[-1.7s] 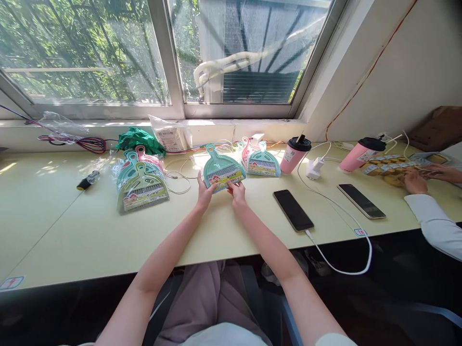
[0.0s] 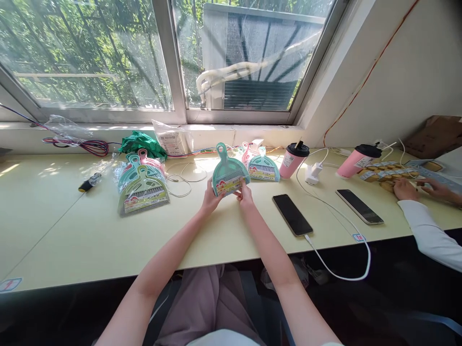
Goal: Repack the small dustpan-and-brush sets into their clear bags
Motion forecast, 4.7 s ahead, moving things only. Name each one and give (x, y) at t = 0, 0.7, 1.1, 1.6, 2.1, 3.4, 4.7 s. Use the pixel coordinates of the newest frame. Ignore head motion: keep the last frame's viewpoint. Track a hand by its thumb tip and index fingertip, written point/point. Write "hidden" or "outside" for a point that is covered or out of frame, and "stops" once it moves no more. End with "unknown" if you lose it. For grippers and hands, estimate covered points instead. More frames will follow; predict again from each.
left hand: (229, 191)/(217, 177) (226, 191)/(215, 180) (227, 191)/(216, 180) (222, 188)/(211, 180) (215, 184)/(218, 175) (220, 190)/(215, 182) (220, 191)/(215, 182)
right hand: (240, 178)/(236, 181) (239, 176)/(235, 181) (238, 175)/(235, 181) (229, 180)/(232, 178) (234, 180)/(239, 177) (231, 182)/(232, 180) (235, 178)/(234, 183)

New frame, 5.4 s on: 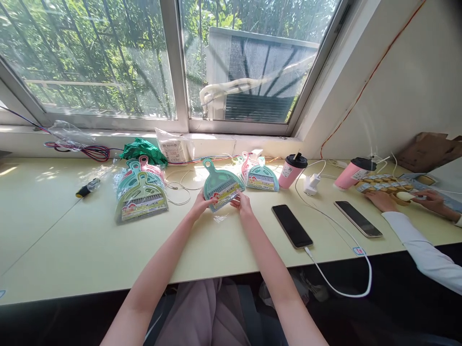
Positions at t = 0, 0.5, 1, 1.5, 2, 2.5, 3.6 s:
bagged teal dustpan-and-brush set: (222, 186) (202, 181) (210, 184) (225, 186) (222, 189) (227, 181) (186, 177)
left hand: (219, 199)/(214, 189) (197, 193)/(195, 186) (206, 199)/(204, 191) (221, 202)/(220, 192) (219, 203)/(217, 191) (220, 196)/(203, 178) (177, 181)/(170, 177)
right hand: (235, 188)/(234, 192) (237, 194)/(228, 184) (231, 188)/(232, 191) (245, 184)/(243, 185) (236, 188)/(236, 189) (242, 186)/(242, 186) (247, 219)/(255, 203)

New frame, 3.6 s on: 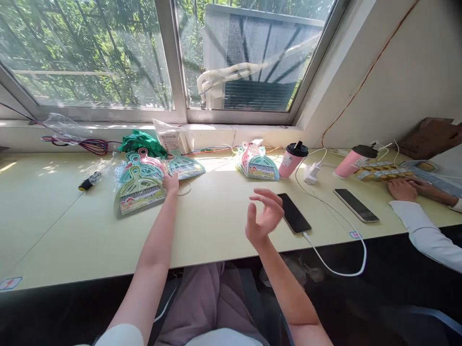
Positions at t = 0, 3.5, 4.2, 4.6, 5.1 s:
left hand: (177, 171)/(170, 168) (201, 185)/(205, 184) stops

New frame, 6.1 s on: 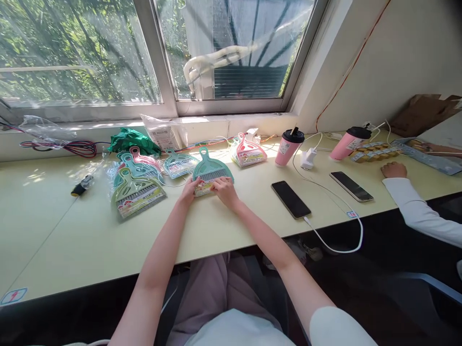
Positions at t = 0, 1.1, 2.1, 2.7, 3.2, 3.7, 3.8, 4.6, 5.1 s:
teal dustpan: (212, 174) (210, 170) (219, 166) (208, 177) (222, 183) (210, 182) (207, 186) (203, 184) (207, 185)
small teal brush: (212, 173) (210, 170) (219, 166) (208, 179) (220, 186) (250, 183) (247, 184) (243, 193) (232, 186)
colorful label card: (211, 185) (213, 179) (224, 175) (235, 190) (235, 190) (235, 190) (235, 190) (235, 190) hidden
clear plastic bag: (212, 174) (210, 173) (138, 171) (137, 180) stops
left hand: (202, 176)/(199, 177) (203, 175)/(200, 170) (168, 168)/(146, 162) (193, 171)/(199, 174) (212, 177)/(217, 181) (198, 174)/(198, 183) (194, 179)/(192, 188) (188, 174)/(188, 175) (199, 174)/(202, 177)
right hand: (212, 188)/(212, 190) (219, 178)/(223, 178) (226, 174)/(229, 174) (243, 172)/(250, 163) (221, 178)/(222, 181) (256, 165)/(244, 176) (256, 163)/(251, 174) (246, 181)/(246, 180) (237, 171)/(238, 170)

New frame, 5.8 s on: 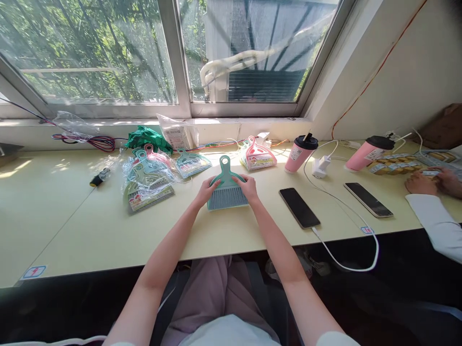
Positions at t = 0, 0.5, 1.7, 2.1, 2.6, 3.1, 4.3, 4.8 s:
teal dustpan: (227, 187) (228, 187) (210, 177) (214, 177) (225, 185) (224, 182) (224, 178) (221, 175)
small teal brush: (227, 188) (228, 188) (210, 179) (214, 179) (225, 183) (224, 181) (223, 176) (220, 173)
colorful label card: hidden hidden (246, 185) (247, 175) (223, 192) (224, 192) (226, 187) (224, 183)
left hand: (222, 179)/(225, 181) (221, 179)/(222, 179) (203, 175)/(201, 173) (208, 177)/(206, 172) (219, 181)/(222, 181) (221, 193)/(220, 178) (217, 189)/(216, 174) (215, 186)/(212, 171)
right hand: (231, 177)/(232, 177) (236, 173)/(231, 177) (250, 191)/(251, 183) (248, 173)/(247, 174) (228, 186)/(224, 187) (229, 187)/(227, 184) (243, 170)/(235, 174) (227, 181)/(228, 180)

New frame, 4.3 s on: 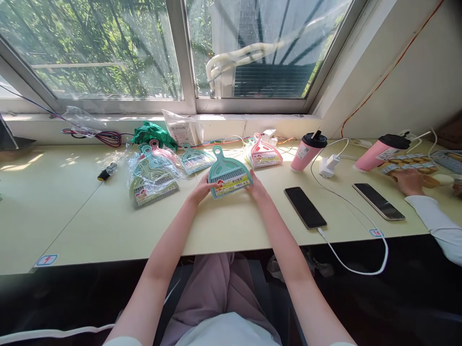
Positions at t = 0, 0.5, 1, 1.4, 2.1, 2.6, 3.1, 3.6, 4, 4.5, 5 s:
teal dustpan: (228, 175) (225, 171) (236, 163) (239, 165) (228, 181) (224, 182) (229, 173) (224, 179) (225, 182) (224, 181) (227, 170)
small teal brush: (227, 173) (224, 170) (236, 162) (238, 163) (226, 179) (222, 180) (228, 171) (222, 177) (223, 180) (222, 179) (226, 168)
colorful label card: (231, 184) (229, 180) (240, 174) (243, 174) (234, 186) (230, 189) (234, 180) (230, 186) (231, 187) (231, 187) (231, 178)
clear plastic bag: (153, 170) (153, 170) (153, 170) (175, 160) (189, 161) (193, 162) (193, 155) (190, 157) (193, 161) (195, 158) (218, 158)
left hand: (221, 186)/(221, 171) (220, 183)/(217, 168) (182, 168)/(199, 170) (197, 173)/(197, 174) (185, 165)/(188, 162) (206, 173)/(198, 160) (190, 164)/(201, 160) (203, 178)/(200, 156) (211, 190)/(212, 165) (192, 167)/(197, 156) (206, 167)/(223, 169)
right hand: (248, 168)/(240, 171) (231, 178)/(232, 177) (242, 174)/(242, 170) (246, 174)/(245, 170) (238, 184)/(238, 182) (233, 184)/(234, 182) (237, 179)/(237, 177) (232, 182)/(232, 180) (234, 183)/(233, 181) (232, 182)/(230, 181) (234, 177)/(235, 175)

